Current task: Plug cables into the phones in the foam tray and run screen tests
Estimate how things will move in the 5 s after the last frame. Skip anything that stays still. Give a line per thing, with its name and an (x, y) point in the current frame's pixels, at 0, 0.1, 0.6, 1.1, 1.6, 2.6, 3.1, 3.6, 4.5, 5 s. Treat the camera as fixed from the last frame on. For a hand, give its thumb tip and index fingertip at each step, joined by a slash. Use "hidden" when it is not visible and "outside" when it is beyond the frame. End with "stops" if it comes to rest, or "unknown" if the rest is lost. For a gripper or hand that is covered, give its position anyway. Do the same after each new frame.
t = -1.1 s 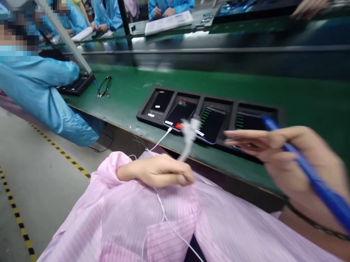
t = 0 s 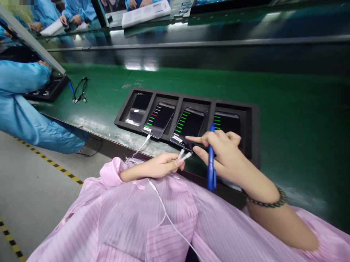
blue pen: (211, 159) (207, 154) (208, 152) (225, 132) (222, 112) (222, 113) (225, 148) (214, 144) (217, 149) hidden
white multi-plug cable: (156, 160) (153, 160) (152, 158) (152, 159) (152, 158) (154, 158) (161, 161) (161, 165) stops
left hand: (188, 160)/(180, 170) (180, 155)/(177, 164) (176, 153)/(168, 161) (176, 154)/(167, 162) (177, 154)/(167, 164) (171, 147)/(170, 156) (177, 163)/(166, 169) (195, 179)/(184, 188) (208, 174)/(199, 176) (220, 172)/(211, 175)
right hand: (192, 147)/(200, 151) (192, 140)/(198, 144) (192, 140)/(200, 145) (203, 122)/(217, 126) (203, 112)/(216, 111) (207, 108)/(218, 111) (202, 141)/(203, 141) (197, 137)/(206, 141) (198, 142)/(201, 144) unknown

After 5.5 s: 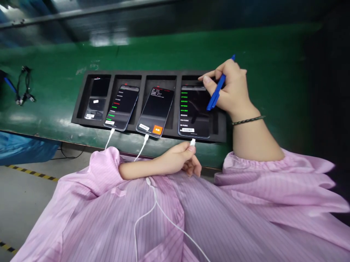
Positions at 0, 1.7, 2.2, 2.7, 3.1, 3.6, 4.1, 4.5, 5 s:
blue pen: hidden hidden (233, 87) (244, 101) (251, 110) (259, 112) (256, 93) (280, 65) (277, 69)
white multi-plug cable: (136, 160) hidden (130, 158) (120, 149) (120, 153) (120, 151) (125, 153) (125, 156) (125, 158)

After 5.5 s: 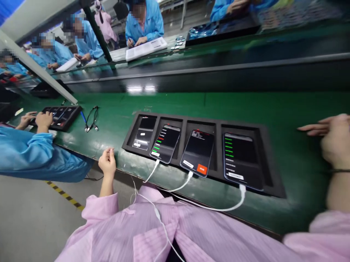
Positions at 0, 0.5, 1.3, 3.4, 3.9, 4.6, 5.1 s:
blue pen: (338, 136) (344, 136) (336, 136) hidden hidden (329, 137) (326, 135)
white multi-plug cable: (161, 191) (163, 192) (170, 195) (168, 189) (171, 193) (175, 198) (181, 200)
left hand: (110, 150)/(112, 150) (112, 150)/(115, 151) (163, 167)/(156, 176) (155, 138)/(157, 138) (165, 170)/(156, 171) (161, 165)/(156, 172) (159, 164)/(157, 170)

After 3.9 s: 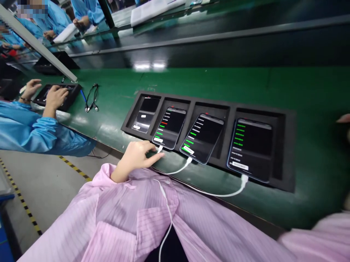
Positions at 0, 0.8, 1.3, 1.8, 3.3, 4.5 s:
blue pen: hidden outside outside outside (320, 195) (314, 193)
white multi-plug cable: (167, 175) (170, 180) (176, 182) (188, 188) (198, 188) (198, 187)
left hand: (163, 154)/(154, 154) (160, 148)/(154, 155) (158, 148)/(155, 153) (177, 161)/(173, 162) (184, 162)/(174, 169) (185, 163)/(174, 170)

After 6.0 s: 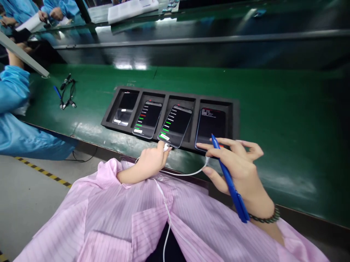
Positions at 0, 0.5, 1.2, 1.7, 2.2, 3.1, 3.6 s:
blue pen: (230, 179) (256, 198) (250, 173) (251, 163) (246, 160) stops
white multi-plug cable: (170, 173) (170, 171) (189, 179) (188, 183) (191, 181) stops
left hand: (169, 150)/(161, 147) (165, 149)/(161, 149) (199, 177)/(189, 179) (205, 171)/(203, 186) (210, 172)/(203, 185) (208, 172)/(202, 184) (207, 172)/(204, 185)
right hand: (201, 163)/(204, 158) (226, 174)/(226, 171) (237, 153)/(232, 153) (241, 143)/(241, 144) (236, 140)/(234, 143) stops

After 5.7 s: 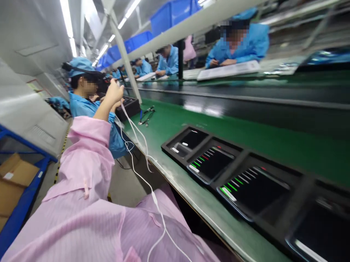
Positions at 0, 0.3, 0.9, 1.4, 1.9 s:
white multi-plug cable: (138, 142) (173, 189) outside outside (275, 240)
left hand: (123, 89)/(117, 80) (171, 118)/(168, 108) outside outside (267, 246)/(272, 215)

